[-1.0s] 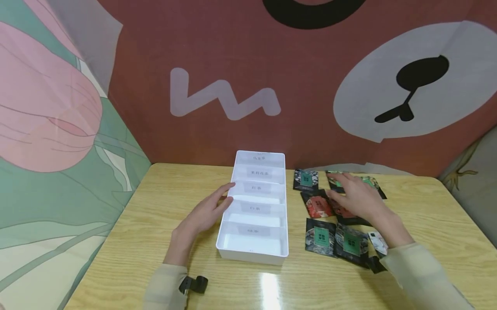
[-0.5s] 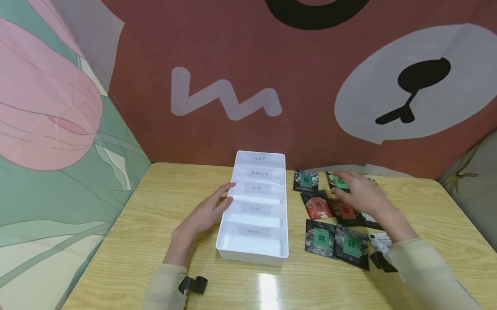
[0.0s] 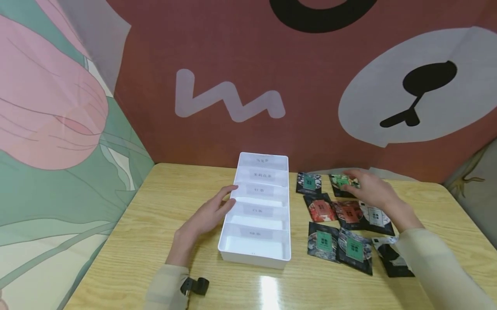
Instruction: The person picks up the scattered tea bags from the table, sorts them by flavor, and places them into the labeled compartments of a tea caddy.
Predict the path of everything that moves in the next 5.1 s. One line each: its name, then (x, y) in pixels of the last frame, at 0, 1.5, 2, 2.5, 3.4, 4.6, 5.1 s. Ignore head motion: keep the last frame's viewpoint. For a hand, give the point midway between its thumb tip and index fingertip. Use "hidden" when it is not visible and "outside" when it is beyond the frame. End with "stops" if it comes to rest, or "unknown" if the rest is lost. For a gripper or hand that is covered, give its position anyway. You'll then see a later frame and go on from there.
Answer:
green and black tea bag: (343, 184) (344, 184) (343, 184) (344, 185) (342, 186) (334, 172) (328, 169)
left hand: (239, 193) (238, 204) stops
right hand: (345, 179) (347, 179) (348, 181) (349, 184) (351, 180) (347, 168) (340, 165)

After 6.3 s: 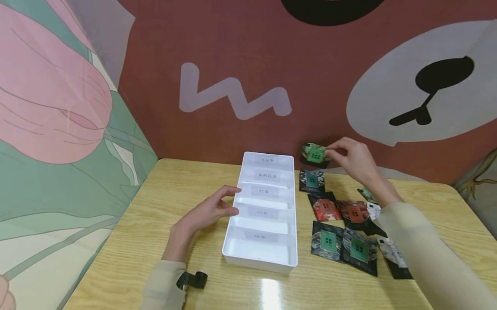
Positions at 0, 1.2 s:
green and black tea bag: (315, 155) (288, 150)
right hand: (328, 153) (302, 146)

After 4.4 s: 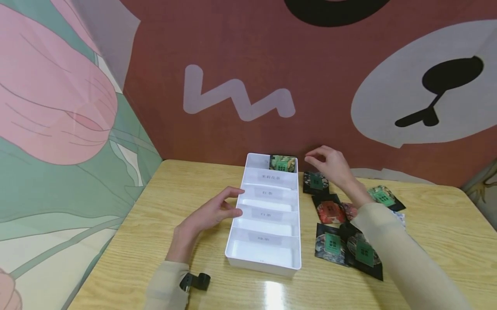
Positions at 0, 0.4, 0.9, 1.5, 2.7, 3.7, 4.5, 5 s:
right hand: (308, 157) (315, 158) (320, 161) (332, 165) (353, 177) (368, 183) (375, 190) (384, 190)

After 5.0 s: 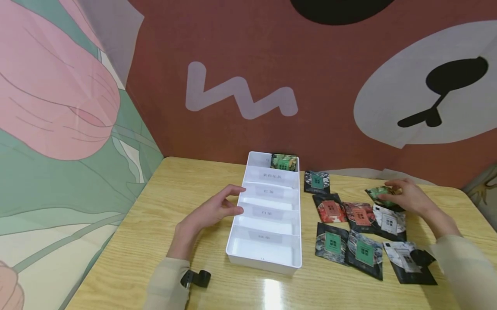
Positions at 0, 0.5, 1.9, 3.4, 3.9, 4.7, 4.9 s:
green and black tea bag: (384, 197) (385, 197) (385, 195) (380, 185) (368, 176) (344, 166) (338, 163)
right hand: (385, 190) (391, 193) (393, 184) (389, 175) (380, 167) (354, 158) (348, 156)

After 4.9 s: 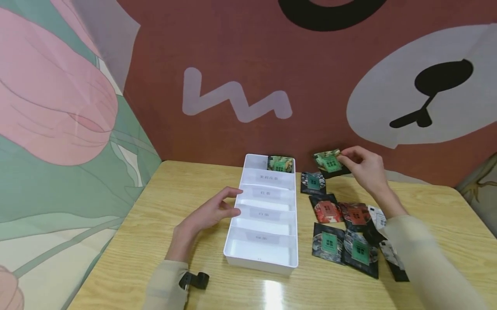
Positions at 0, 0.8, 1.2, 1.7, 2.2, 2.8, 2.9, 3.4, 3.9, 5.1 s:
green and black tea bag: (332, 164) (313, 155) (305, 152) (292, 152) (284, 155) (281, 156) (280, 158) (281, 165) stops
right hand: (342, 156) (324, 150) (316, 148) (304, 148) (296, 151) (293, 153) (293, 153) (298, 154) (302, 155) (311, 167)

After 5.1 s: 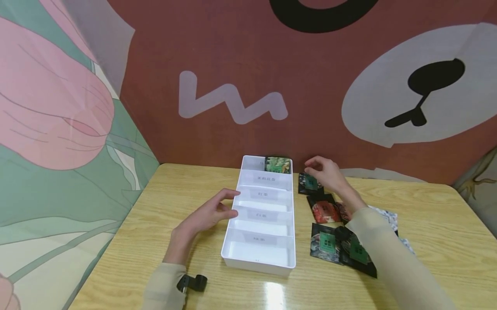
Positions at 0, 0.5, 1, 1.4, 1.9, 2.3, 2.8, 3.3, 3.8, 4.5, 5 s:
dark tea bag with teal label: (311, 183) (311, 183) (311, 183) (311, 183) (312, 183) (310, 183) (310, 183) (309, 186) (310, 184) (310, 180) (310, 172)
right hand: (308, 167) (316, 172) (322, 175) (323, 177) (321, 178) (320, 177) (322, 178) (324, 183) (326, 180) (326, 175) (329, 171)

